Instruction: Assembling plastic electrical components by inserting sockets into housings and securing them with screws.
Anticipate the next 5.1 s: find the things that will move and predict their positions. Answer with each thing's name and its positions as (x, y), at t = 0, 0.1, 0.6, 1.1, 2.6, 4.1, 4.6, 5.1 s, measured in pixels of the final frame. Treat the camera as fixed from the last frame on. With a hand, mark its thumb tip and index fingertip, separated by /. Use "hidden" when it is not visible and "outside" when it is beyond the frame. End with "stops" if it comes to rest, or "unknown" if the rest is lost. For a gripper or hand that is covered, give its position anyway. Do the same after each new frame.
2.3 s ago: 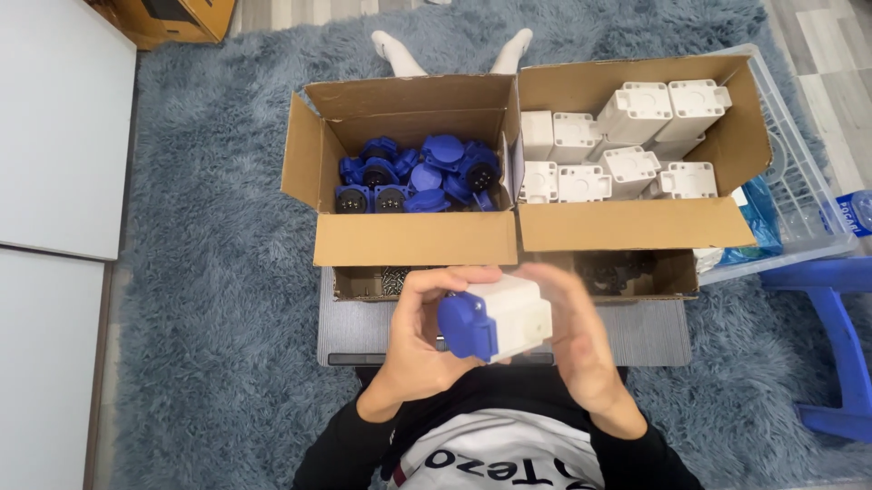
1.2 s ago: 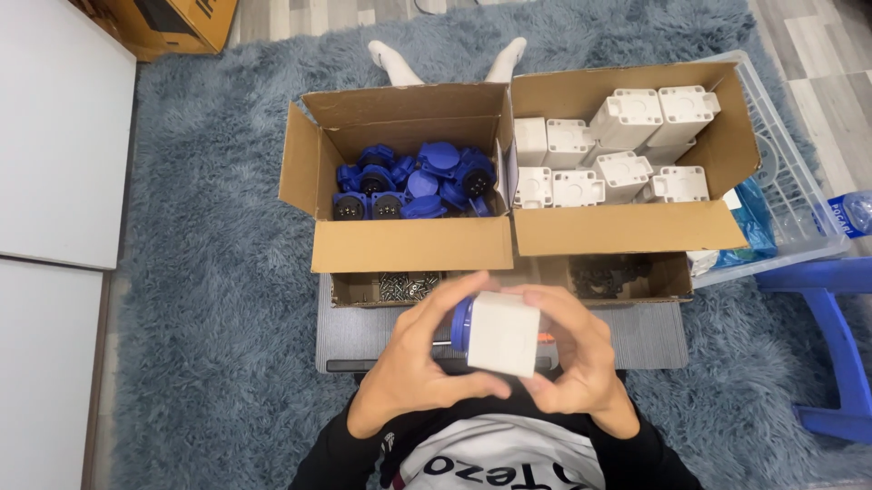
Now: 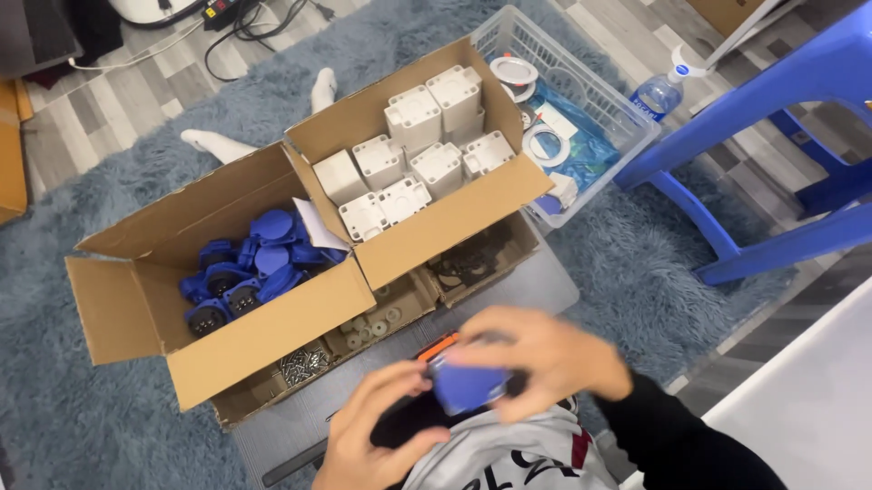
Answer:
assembled white housing with blue socket lid: (470, 378) (529, 330) (589, 138) (561, 162) hidden hidden hidden hidden
blue socket with black terminal back: (272, 226) (272, 226) (272, 226) (272, 226) (263, 248) (323, 294) (303, 295) (303, 295)
thin black rubber gasket: hidden hidden hidden hidden hidden (446, 300) (411, 326) (347, 325)
left hand: (447, 433)/(418, 377) (444, 434)/(424, 391) (406, 412)/(395, 391) (396, 413)/(389, 393) (279, 256)/(250, 224) (363, 307)/(313, 274) (356, 355)/(327, 319) (333, 338)/(326, 315)
right hand: (493, 395)/(457, 351) (539, 355)/(515, 298) (584, 152)/(595, 112) (567, 168)/(561, 151) (464, 253)/(472, 256) (461, 299)/(456, 292) (419, 318)/(411, 315) (372, 328)/(357, 331)

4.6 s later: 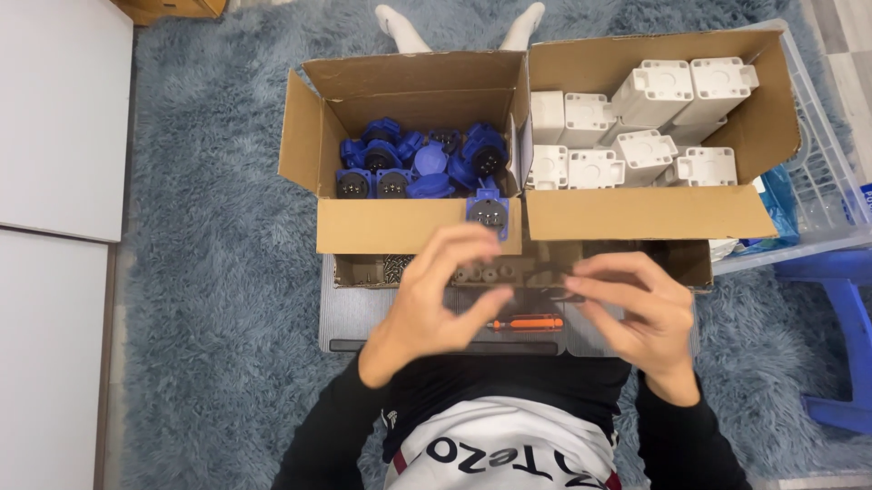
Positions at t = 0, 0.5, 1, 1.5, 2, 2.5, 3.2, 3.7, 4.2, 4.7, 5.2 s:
blue socket with black terminal back: (488, 214) (488, 214) (494, 215) (491, 217) (489, 216) (492, 218) (487, 218) (494, 233) (503, 279) stops
thin black rubber gasket: (561, 294) (511, 261) (494, 209) (490, 214) (489, 214) (492, 215) (487, 215) (493, 235) (503, 283) stops
left hand: (510, 293)/(501, 247) (493, 266)/(499, 242) (480, 233)/(487, 208) (472, 225)/(479, 227) (472, 228)/(479, 228) (477, 237)/(481, 232) (480, 243)/(473, 226) (485, 256)/(479, 251) (493, 326)/(473, 277) (488, 313)/(497, 314) (490, 326)/(492, 323)
right hand: (572, 292)/(570, 285) (527, 277)/(520, 272) (516, 225)/(509, 219) (513, 230)/(507, 222) (508, 230)/(503, 225) (503, 246)/(505, 229) (503, 243)/(509, 227) (500, 259)/(510, 251) (512, 302)/(523, 298) (515, 304)/(520, 303) (516, 310)/(519, 308)

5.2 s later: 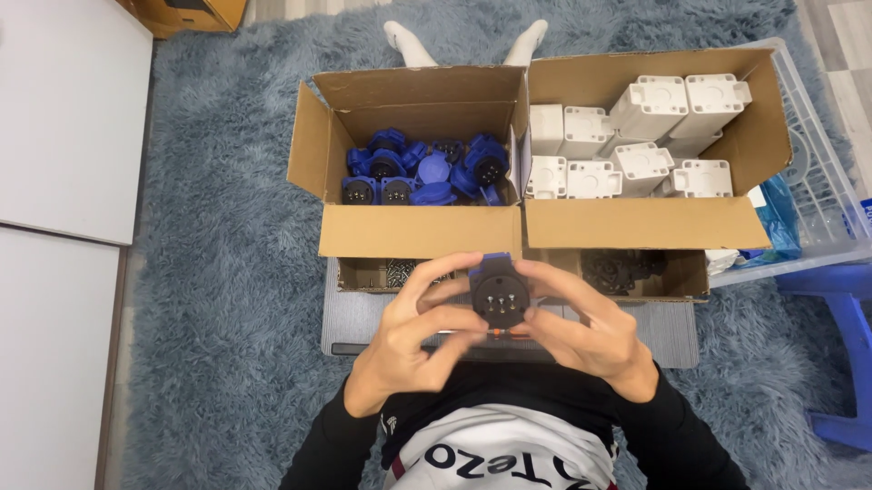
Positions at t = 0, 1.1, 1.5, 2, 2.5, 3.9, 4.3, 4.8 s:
blue socket with black terminal back: (499, 293) (500, 296) (493, 295) (497, 297) (499, 296) (491, 305) (484, 305) (489, 314)
thin black rubber gasket: (500, 297) (500, 297) (495, 296) (499, 298) (501, 300) (490, 309) (484, 309) (488, 318)
left hand: (486, 332)/(488, 330) (499, 339)/(488, 309) (499, 326)/(470, 279) (492, 319)/(490, 288) (488, 315)/(485, 296) (473, 327)/(476, 280) (470, 319)/(469, 286) (485, 339)/(478, 293)
right hand: (512, 318)/(515, 315) (513, 323)/(512, 321) (526, 320)/(522, 316) (520, 285)/(513, 272) (520, 288)/(518, 287) (516, 300)/(518, 291) (518, 316)/(511, 294) (513, 330)/(509, 302)

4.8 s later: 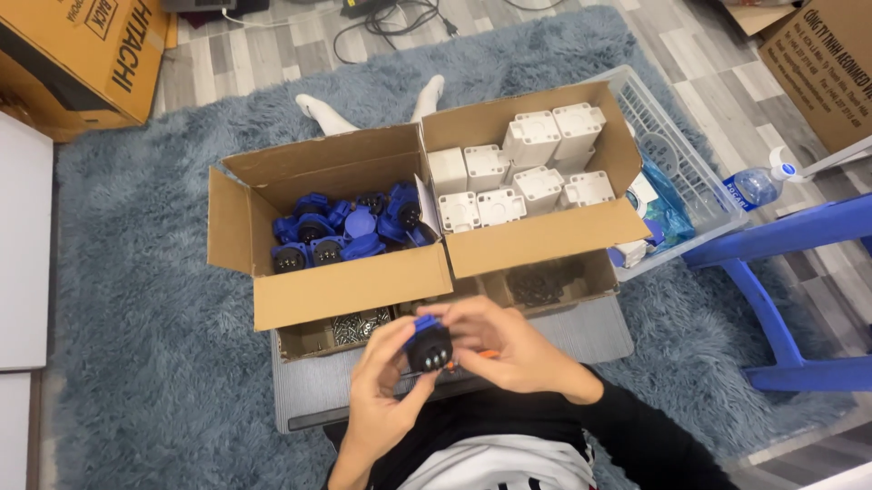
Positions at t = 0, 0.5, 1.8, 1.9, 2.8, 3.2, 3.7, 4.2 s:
blue socket with black terminal back: (429, 344) (407, 388) (386, 381) (394, 384) (431, 389) (432, 397) (432, 403) (401, 396)
thin black rubber gasket: (429, 348) (407, 388) hidden hidden hidden hidden hidden hidden
white plastic housing: (531, 137) (526, 134) (440, 370) (439, 371) (422, 379) (418, 366) (417, 371) (394, 367)
left hand: (433, 369)/(415, 327) (422, 411)/(392, 356) (408, 405)/(379, 357) (416, 409)/(387, 360) (443, 438)/(417, 354) (442, 413)/(411, 338) (439, 420)/(407, 352) (404, 405)/(386, 353)
right hand: (454, 355)/(443, 328) (529, 174)/(503, 139) (450, 397)/(444, 344) (448, 398)/(440, 346) (433, 408)/(431, 357) (444, 421)/(426, 351) (446, 411)/(431, 354) (445, 329)/(446, 309)

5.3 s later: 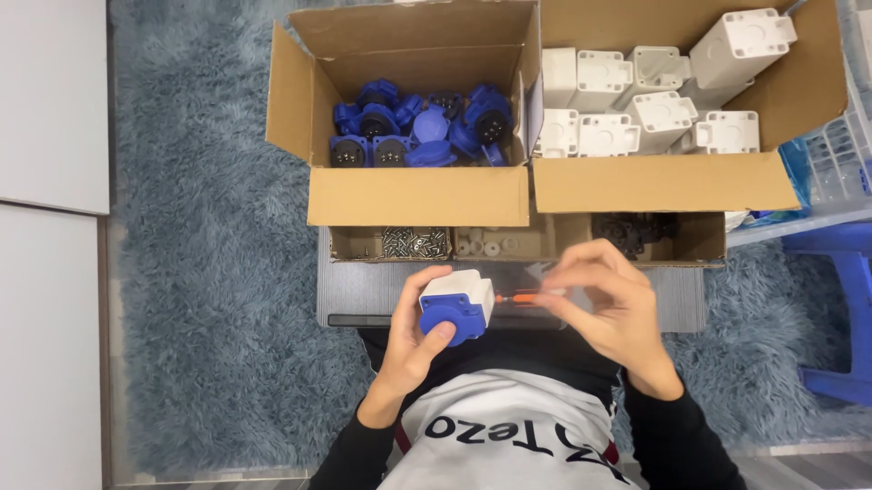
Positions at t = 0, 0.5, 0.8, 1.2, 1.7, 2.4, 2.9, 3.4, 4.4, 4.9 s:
blue socket with black terminal back: (451, 320) (462, 315) (472, 322) (478, 346) (500, 359) (444, 323) (479, 310) (483, 302) (510, 297) (498, 288)
white plastic housing: (458, 290) (467, 281) (474, 286) (481, 309) (493, 327) (443, 297) (475, 289) hidden hidden hidden
small white round plug: (549, 282) (515, 292) (515, 298) (520, 317) hidden hidden hidden hidden hidden hidden
orange-handled screwdriver: (504, 298) (504, 298) (504, 298) (504, 298) (504, 298) (532, 306) (666, 330) (511, 279) (423, 247) (445, 238)
left hand: (449, 323)/(444, 270) (462, 324)/(451, 260) (482, 340)/(460, 258) (490, 367)/(468, 276) (518, 380)/(478, 304) (454, 332)/(432, 283) (485, 317)/(468, 276) (486, 304)/(463, 271) (506, 318)/(479, 270) (518, 306)/(477, 259)
right hand: (537, 298)/(543, 283) (519, 306)/(521, 293) (517, 307)/(516, 300) (516, 333)/(522, 315) (522, 313)/(512, 312) (551, 318)/(547, 304) (729, 353)/(757, 335) (585, 309)/(622, 283) (477, 274)/(493, 253) (470, 261)/(482, 240)

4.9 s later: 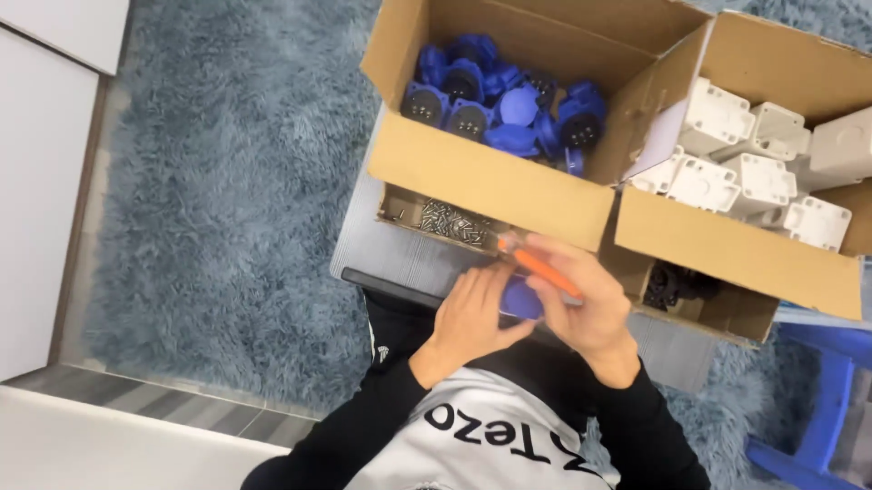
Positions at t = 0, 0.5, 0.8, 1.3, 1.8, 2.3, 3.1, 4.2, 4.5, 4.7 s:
blue socket with black terminal back: (522, 299) (529, 302) (532, 305) (528, 308) (555, 325) stops
white plastic housing: hidden hidden (527, 319) (522, 319) (553, 338) stops
orange-handled screwdriver: (518, 252) (541, 262) (587, 291) (692, 342) (771, 371) (803, 394) (832, 412) outside (849, 396) (818, 389)
small metal screw: hidden hidden (480, 225) (495, 259) (550, 286) (557, 296) (557, 311) (639, 337) (648, 339) (653, 341)
left hand: (540, 324)/(513, 266) (545, 324)/(520, 272) (544, 327)/(521, 273) (544, 336)/(510, 277) (558, 313)/(564, 278) (563, 302)/(573, 291) (537, 301)/(559, 305) (569, 352)/(570, 316) stops
right hand: (524, 277)/(545, 260) (533, 272)/(558, 257) (591, 302)/(620, 289) (737, 359)/(751, 343) (829, 402)/(839, 380) (853, 416)/(868, 387) (797, 401)/outside (753, 385)/(845, 360) (723, 373)/(789, 333) (703, 372)/(748, 328)

